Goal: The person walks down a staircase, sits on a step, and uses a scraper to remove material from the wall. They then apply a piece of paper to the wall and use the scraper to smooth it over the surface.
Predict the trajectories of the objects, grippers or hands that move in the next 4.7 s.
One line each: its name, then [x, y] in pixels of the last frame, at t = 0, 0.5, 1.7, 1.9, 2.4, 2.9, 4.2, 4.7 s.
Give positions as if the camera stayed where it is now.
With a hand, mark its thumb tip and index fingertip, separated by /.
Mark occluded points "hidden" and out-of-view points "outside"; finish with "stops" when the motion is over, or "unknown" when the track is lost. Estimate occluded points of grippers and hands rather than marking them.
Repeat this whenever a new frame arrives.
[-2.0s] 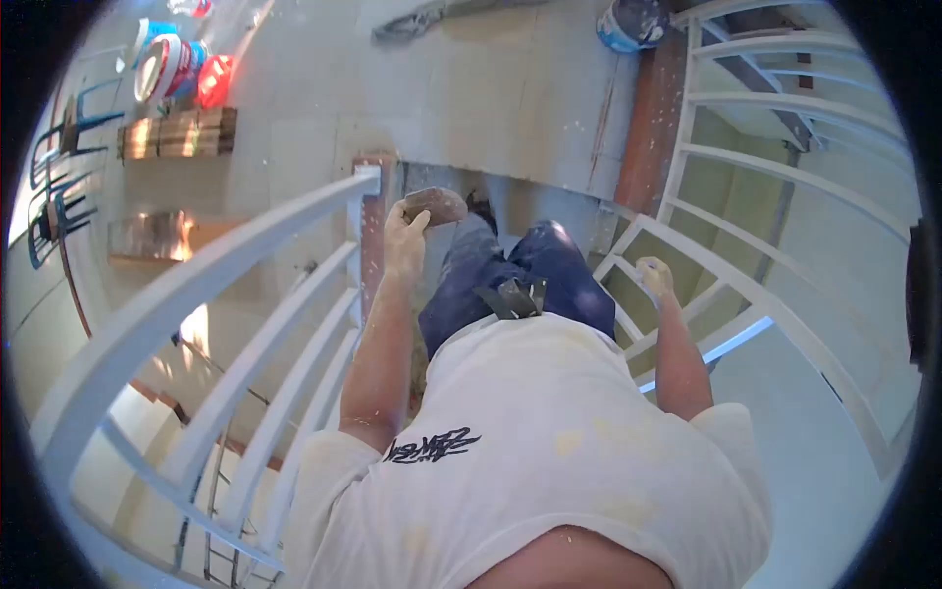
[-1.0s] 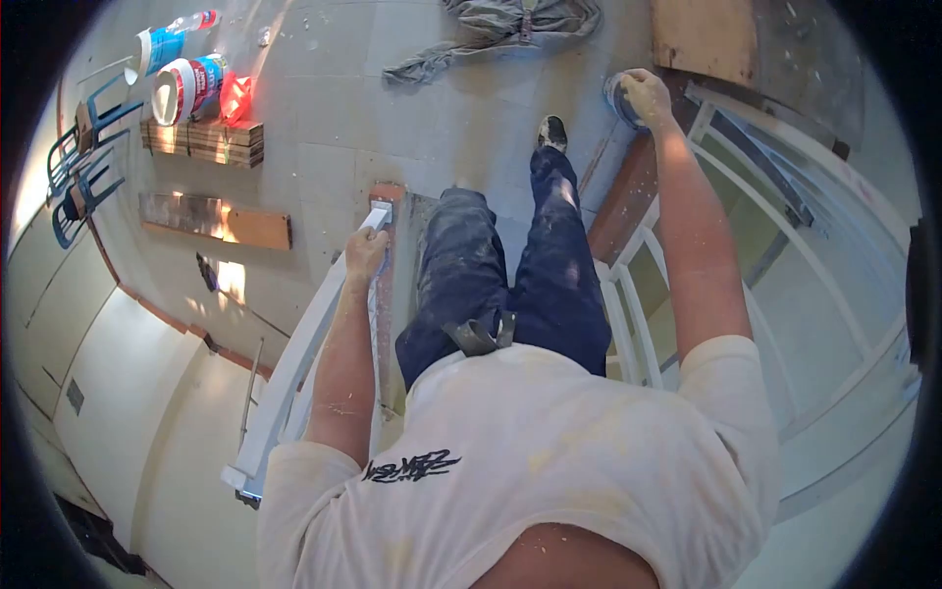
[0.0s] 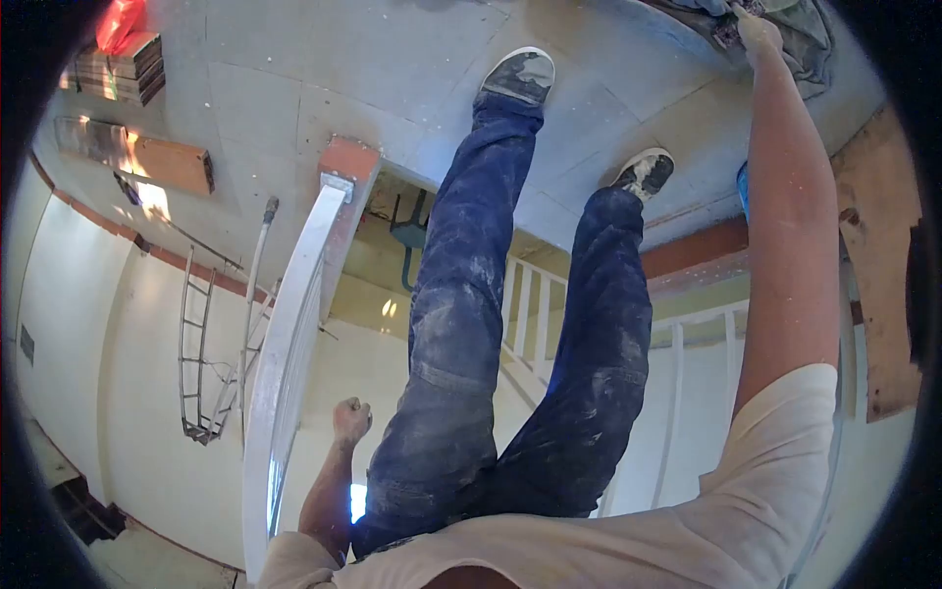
metal scraper with dark red handle: [732, 24] [783, 355] [350, 461] [335, 430] [331, 338] [367, 303] [373, 238] [363, 240]
brown piece of sandpaper: hidden hidden hidden hidden hidden hidden [429, 294] [440, 267]
left hand: [364, 405]/[356, 417] [411, 432]/[405, 435] [556, 468]/[567, 462] [530, 464]/[539, 462] [456, 407]/[467, 407] [462, 352]/[471, 351] [427, 292]/[430, 290] [434, 266]/[437, 264]
right hand: [728, 4]/[746, 22] [765, 360]/[775, 345] [370, 487]/[359, 479] [348, 436]/[339, 431] [339, 340]/[336, 329] [374, 302]/[374, 300] [370, 236]/[372, 233] [364, 237]/[362, 236]

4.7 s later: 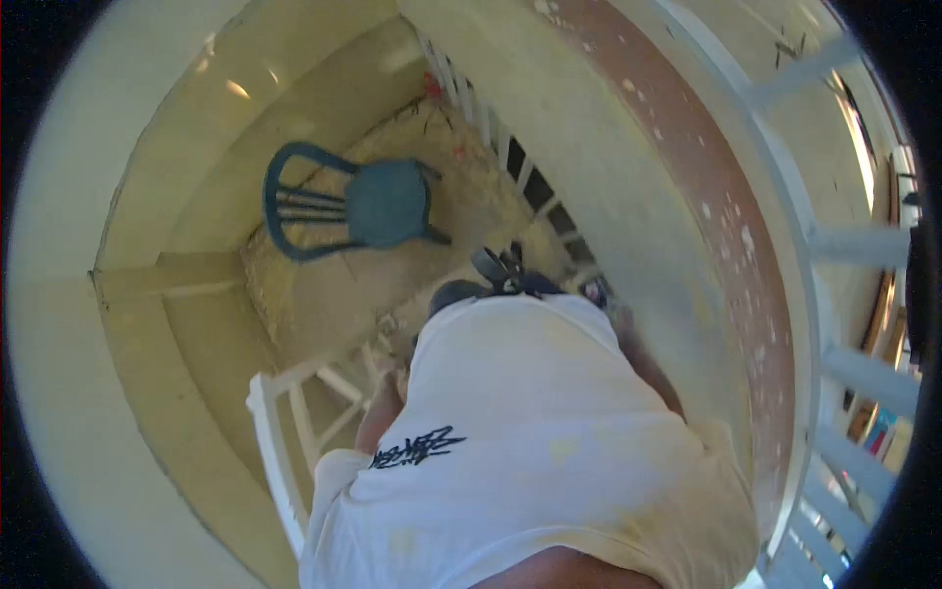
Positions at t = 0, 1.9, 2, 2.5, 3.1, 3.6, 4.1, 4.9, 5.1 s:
metal scraper with dark red handle: [599, 294] [515, 224] [517, 227] [470, 185] [467, 170] [509, 183] [527, 185] stops
left hand: [399, 339]/[396, 338] outside outside [406, 108]/[409, 106] [420, 135]/[423, 135] [516, 177]/[523, 187] [537, 180]/[546, 187] stops
right hand: [603, 301]/[607, 297] [513, 222]/[513, 223] [513, 226]/[512, 228] [468, 185]/[468, 187] [468, 167]/[469, 167] [517, 181]/[520, 176] [516, 185]/[536, 188] stops

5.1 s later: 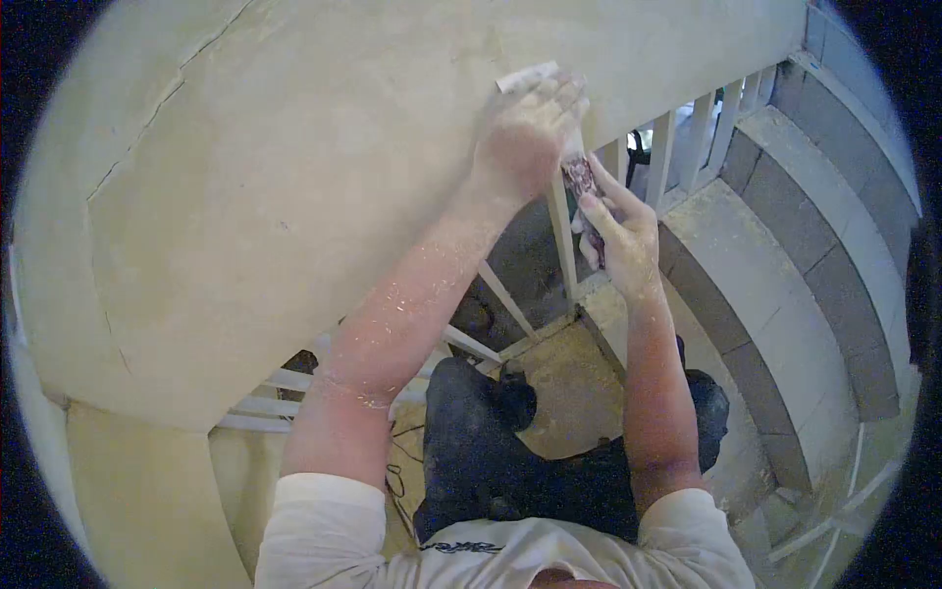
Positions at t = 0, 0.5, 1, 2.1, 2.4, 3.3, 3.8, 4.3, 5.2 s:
metal scraper with dark red handle: [574, 159] [578, 140] [587, 139] [558, 161] [548, 162] [547, 153] [574, 143] [575, 105] [548, 90]
left hand: [563, 124]/[585, 93] [564, 111]/[587, 85] [567, 109]/[589, 81] [543, 109]/[574, 79] [536, 115]/[561, 78] [532, 104]/[560, 71] [558, 90]/[574, 67] [556, 69]/[576, 46] [528, 57]/[550, 31]
right hand: [583, 194]/[588, 157] [588, 183]/[591, 151] [597, 191]/[600, 157] [573, 202]/[577, 171] [572, 204]/[576, 173] [569, 198]/[571, 168] [591, 187]/[591, 160] [593, 167]/[591, 140] [573, 156]/[573, 127]

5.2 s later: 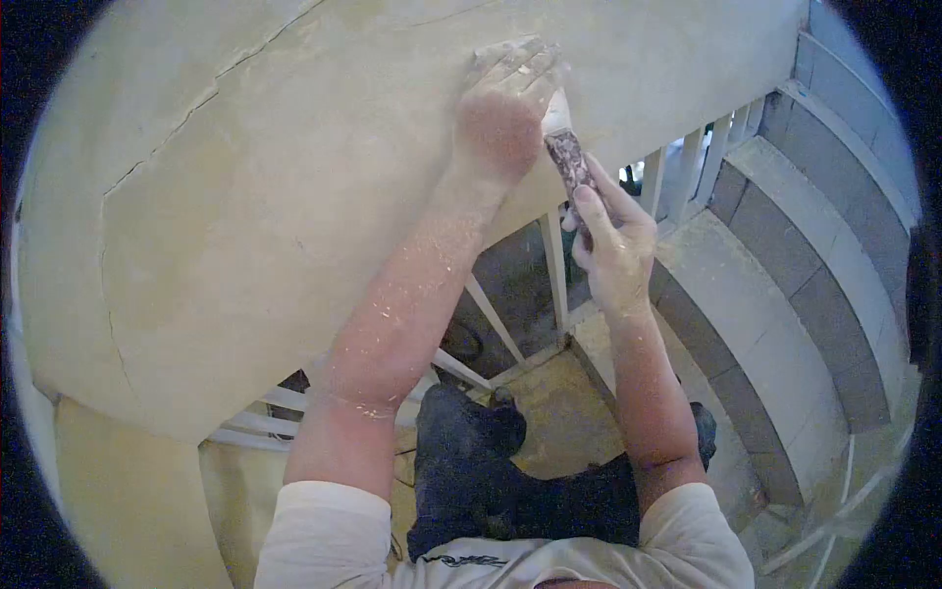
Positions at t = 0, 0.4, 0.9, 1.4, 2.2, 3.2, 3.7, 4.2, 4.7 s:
metal scraper with dark red handle: [558, 135] [560, 140] [565, 142] [593, 139] [528, 291] [552, 239] [554, 254] [548, 259] [565, 258]
left hand: [541, 103]/[562, 79] [532, 95]/[552, 71] [553, 96]/[568, 74] [583, 84]/[599, 68] [531, 253]/[541, 236] [550, 203]/[565, 190] [553, 207]/[570, 192] [549, 210]/[565, 194] [565, 215]/[581, 202]
right hand: [578, 196]/[577, 169] [576, 193]/[573, 166] [586, 189]/[584, 165] [618, 178]/[612, 157] [523, 331]/[542, 299] [544, 291]/[560, 264] [551, 295]/[568, 266] [549, 296]/[562, 269] [563, 294]/[577, 268]

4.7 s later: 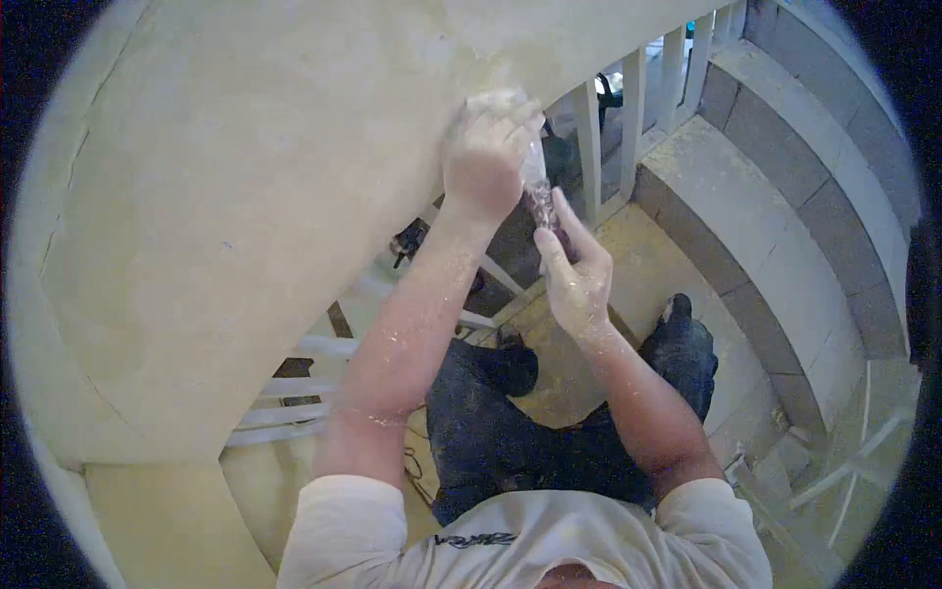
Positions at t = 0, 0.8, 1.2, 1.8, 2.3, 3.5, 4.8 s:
metal scraper with dark red handle: [536, 186] [531, 179] [524, 170] [509, 190] [531, 175] [543, 128] [532, 105]
left hand: [526, 134]/[544, 115] [520, 121]/[538, 103] [510, 121]/[523, 100] [501, 130]/[517, 110] [521, 123]/[537, 105] [522, 90]/[541, 69] [509, 51]/[525, 27]
right hand: [540, 231]/[553, 195] [536, 225]/[549, 187] [530, 228]/[544, 188] [515, 234]/[531, 195] [535, 224]/[549, 189] [546, 191]/[562, 155] [553, 165]/[568, 117]

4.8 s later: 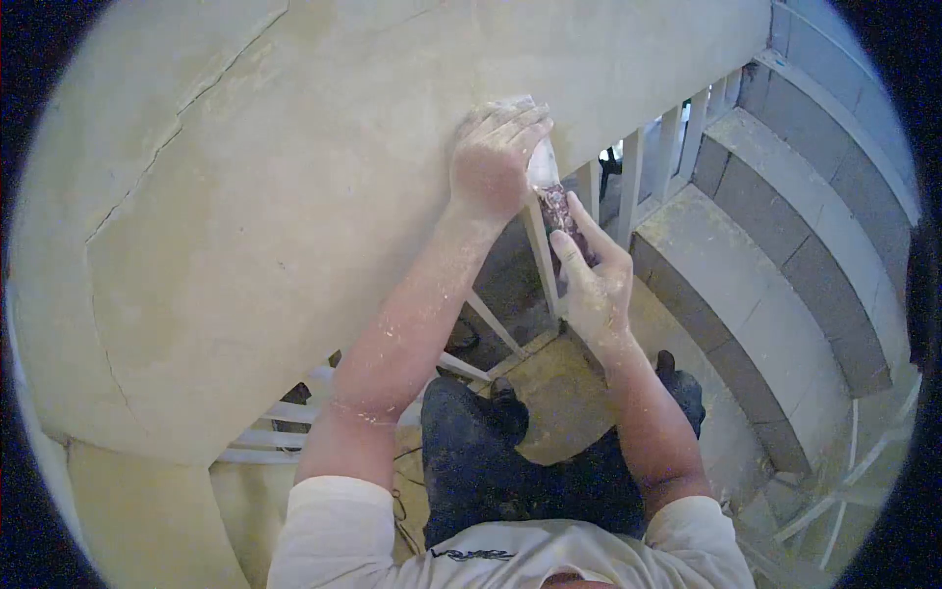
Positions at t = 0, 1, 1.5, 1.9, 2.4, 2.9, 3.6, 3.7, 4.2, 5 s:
metal scraper with dark red handle: [548, 187] [540, 189] [541, 248] [562, 203] [550, 226] [555, 226] [567, 193] [563, 220] [570, 219] [572, 216]
left hand: [534, 142]/[547, 123] [526, 143]/[544, 125] [529, 200]/[545, 180] [555, 165]/[570, 149] [551, 178]/[564, 165] [556, 179]/[568, 167] [565, 163]/[574, 148] [566, 173]/[575, 157] [569, 181]/[576, 169] [571, 169]/[580, 157]
right hand: [560, 236]/[573, 198] [546, 236]/[562, 201] [544, 280]/[555, 252] [564, 243]/[577, 217] [554, 258]/[569, 231] [557, 261]/[570, 232] [562, 241]/[574, 218] [564, 250]/[575, 227] [570, 259]/[581, 234] [575, 246]/[586, 221]

